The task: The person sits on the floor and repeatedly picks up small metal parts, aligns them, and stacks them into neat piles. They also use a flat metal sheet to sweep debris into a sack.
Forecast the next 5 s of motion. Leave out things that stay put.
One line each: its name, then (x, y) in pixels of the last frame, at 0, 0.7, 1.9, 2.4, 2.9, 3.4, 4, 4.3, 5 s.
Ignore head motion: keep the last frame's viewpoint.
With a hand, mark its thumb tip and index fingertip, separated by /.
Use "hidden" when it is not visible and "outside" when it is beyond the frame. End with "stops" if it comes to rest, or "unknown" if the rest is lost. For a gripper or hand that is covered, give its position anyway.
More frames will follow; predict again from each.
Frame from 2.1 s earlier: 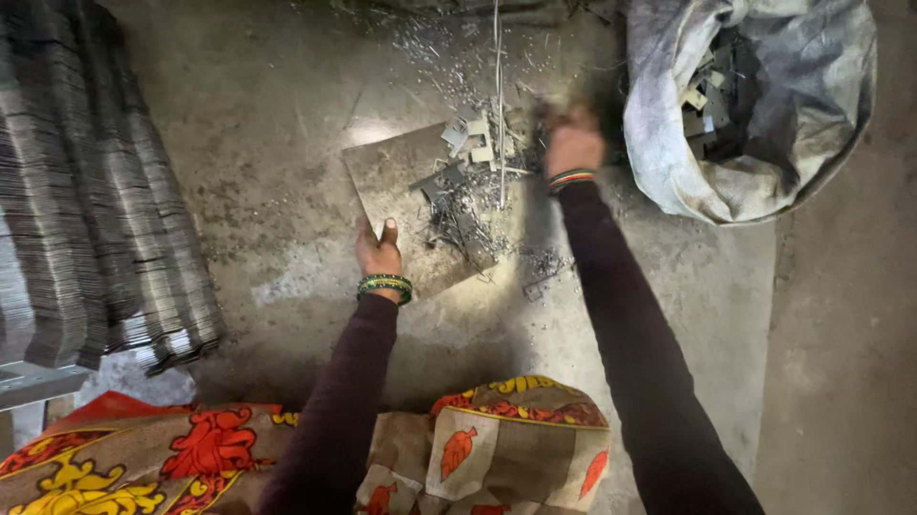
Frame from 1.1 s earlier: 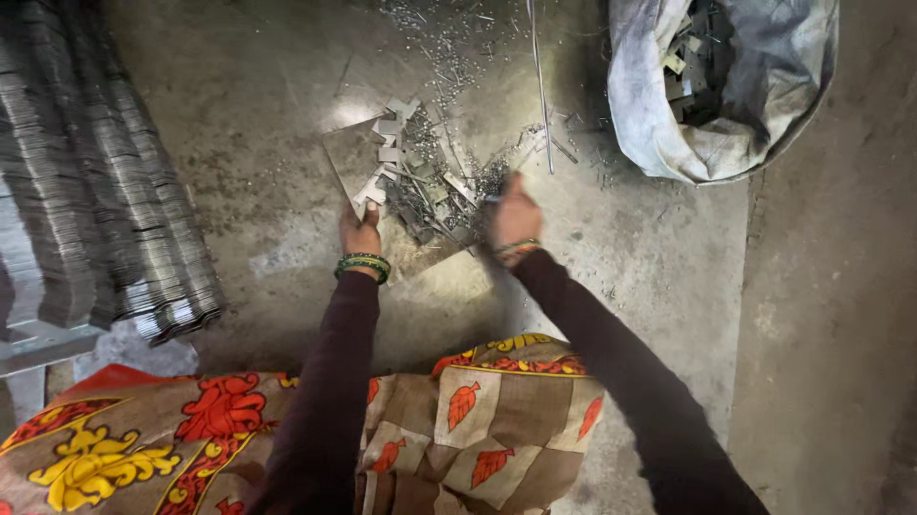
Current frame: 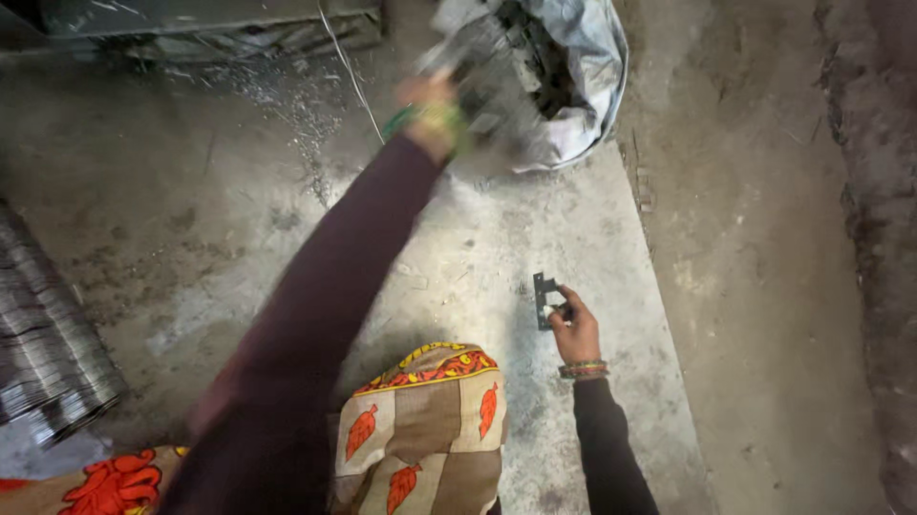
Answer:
flat rectangular metal sheet: (480, 89) (187, 245) (169, 307) (181, 295) (169, 303) (135, 286) (267, 211) (293, 237) (292, 264)
small notched metal scraper piece: (545, 300) (413, 174) (180, 40) (246, 159) (300, 120) (439, 313) (403, 180) (352, 212) (304, 160)
left hand: (438, 72)/(441, 82) (157, 274)/(130, 256) (146, 335)/(165, 353) (163, 324)/(171, 344) (151, 332)/(132, 332) (111, 308)/(67, 309) (226, 217)/(209, 202) (264, 250)/(246, 248) (270, 289)/(249, 292)
right hand: (555, 312)/(561, 285) (441, 190)/(438, 166) (215, 46)/(180, 32) (281, 137)/(258, 142) (338, 137)/(329, 130) (450, 309)/(426, 315) (411, 194)/(397, 167) (359, 223)/(356, 193) (334, 161)/(309, 150)

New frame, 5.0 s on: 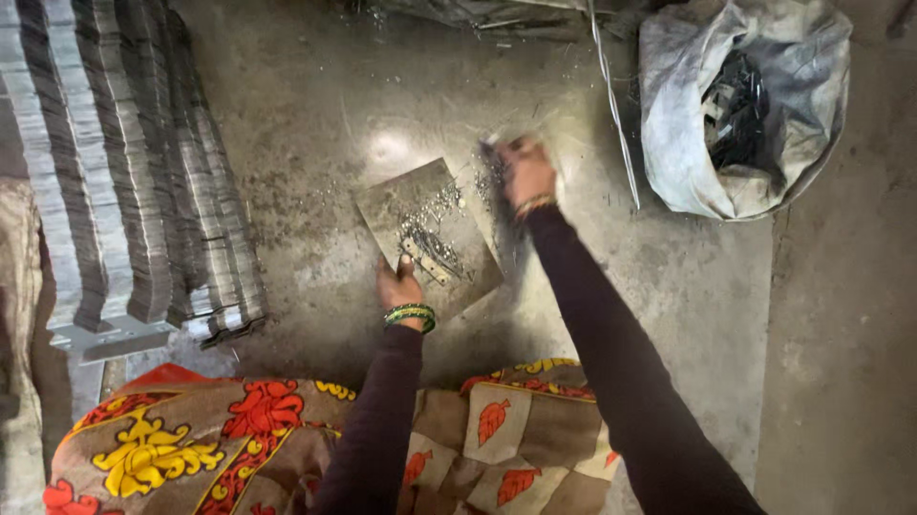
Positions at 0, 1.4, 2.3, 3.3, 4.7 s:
flat rectangular metal sheet: (428, 240) (394, 263) (363, 255) (251, 214) (637, 156)
small notched metal scraper piece: (490, 154) (429, 232) (390, 240) (419, 266) (755, 376)
left hand: (403, 256)/(382, 252) (378, 286)/(360, 279) (332, 265)/(313, 256) (217, 263)/(201, 238) (616, 164)/(611, 146)
right hand: (516, 165)/(498, 147) (458, 246)/(443, 223) (408, 264)/(406, 234) (426, 274)/(412, 272) (732, 381)/(765, 365)

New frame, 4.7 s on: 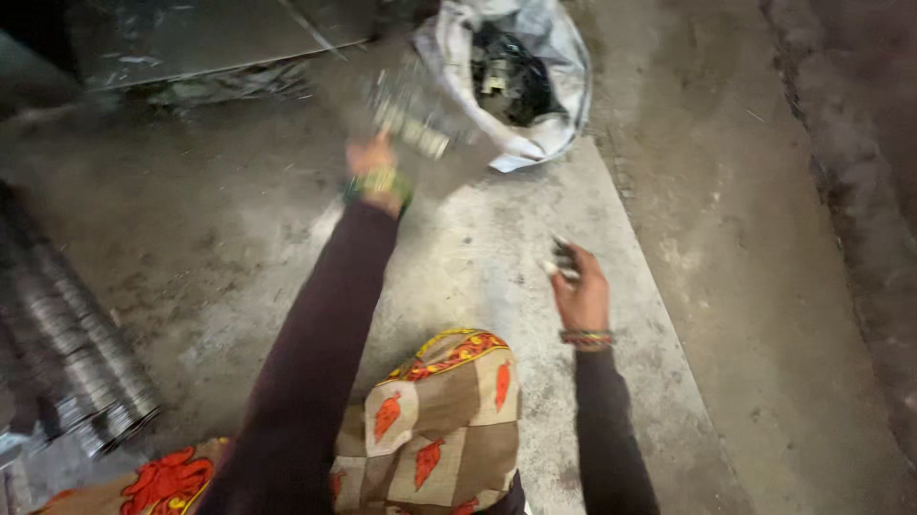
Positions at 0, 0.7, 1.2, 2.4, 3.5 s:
flat rectangular metal sheet: (408, 126) (550, 276) (567, 290) hidden hidden
small notched metal scraper piece: (563, 259) (612, 220) hidden hidden hidden
white woven scrap sack: (509, 79) (509, 79) (521, 76) (343, 186) (343, 186)
left hand: (390, 140)/(383, 127) (534, 261)/(524, 262) (207, 400)/(217, 381) outside outside
right hand: (550, 273)/(565, 246) (607, 224)/(615, 213) (584, 108)/(590, 118) (10, 445)/outside outside

